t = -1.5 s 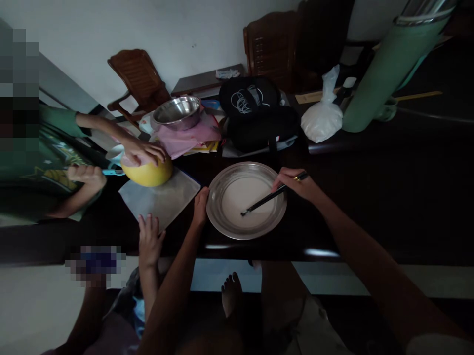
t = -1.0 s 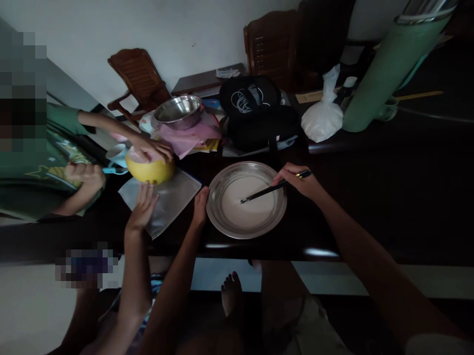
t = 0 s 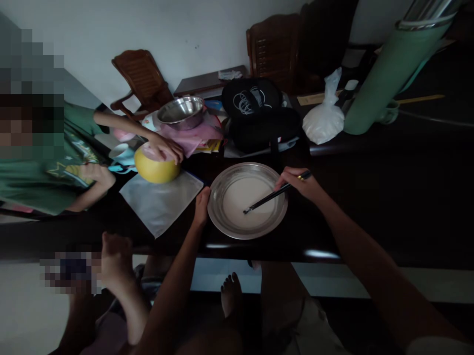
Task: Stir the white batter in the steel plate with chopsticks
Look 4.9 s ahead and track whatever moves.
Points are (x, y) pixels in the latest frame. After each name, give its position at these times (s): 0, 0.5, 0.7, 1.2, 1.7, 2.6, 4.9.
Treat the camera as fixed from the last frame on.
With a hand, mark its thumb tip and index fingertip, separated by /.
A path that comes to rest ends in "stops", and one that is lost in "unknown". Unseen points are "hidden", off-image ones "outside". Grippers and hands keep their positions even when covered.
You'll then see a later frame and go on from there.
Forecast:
pair of black chopsticks with gold bands: (277, 193) (276, 187) (285, 190) (275, 193) (280, 184) (284, 189) (282, 189)

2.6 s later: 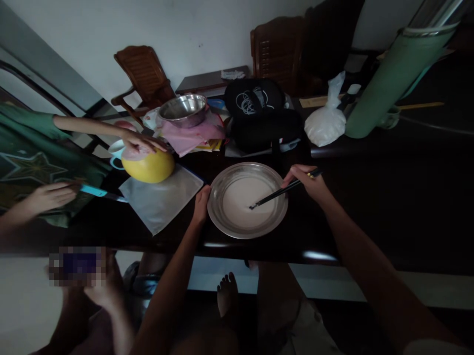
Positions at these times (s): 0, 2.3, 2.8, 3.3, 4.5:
pair of black chopsticks with gold bands: (285, 189) (284, 189) (276, 194) (278, 186) (279, 185)
left hand: (210, 185)/(209, 198) (217, 180)/(212, 195) (90, 263)/(136, 251) unknown

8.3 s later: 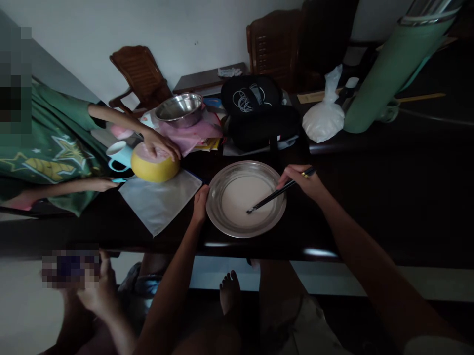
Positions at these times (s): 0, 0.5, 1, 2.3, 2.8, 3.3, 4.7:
pair of black chopsticks with gold bands: (281, 191) (271, 191) (278, 185) (282, 188) (279, 192) (272, 191) (283, 187)

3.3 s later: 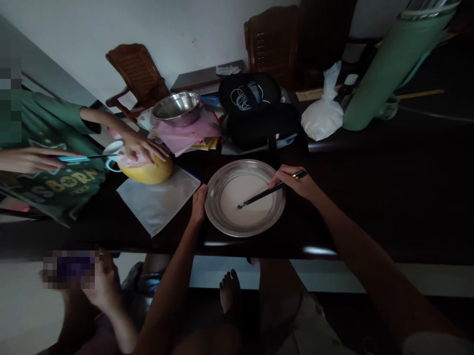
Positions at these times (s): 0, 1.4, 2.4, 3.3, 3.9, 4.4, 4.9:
pair of black chopsticks with gold bands: (272, 190) (283, 185) (273, 188) (280, 183) (272, 189) (275, 187) (281, 184)
right hand: (277, 171)/(273, 182) (283, 164)/(280, 178) (277, 170)/(274, 182) (282, 165)/(278, 178) (277, 170)/(273, 182) (278, 170)/(275, 181) (281, 166)/(278, 179)

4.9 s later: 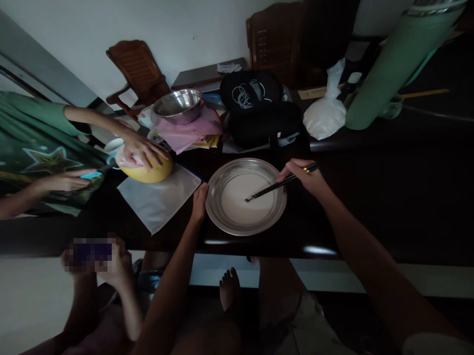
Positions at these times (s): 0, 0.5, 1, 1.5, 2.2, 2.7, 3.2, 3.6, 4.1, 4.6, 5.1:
pair of black chopsticks with gold bands: (281, 183) (280, 188) (272, 190) (276, 184) (273, 191) (274, 185) (282, 182) (279, 181) (280, 187) (272, 190) (275, 185)

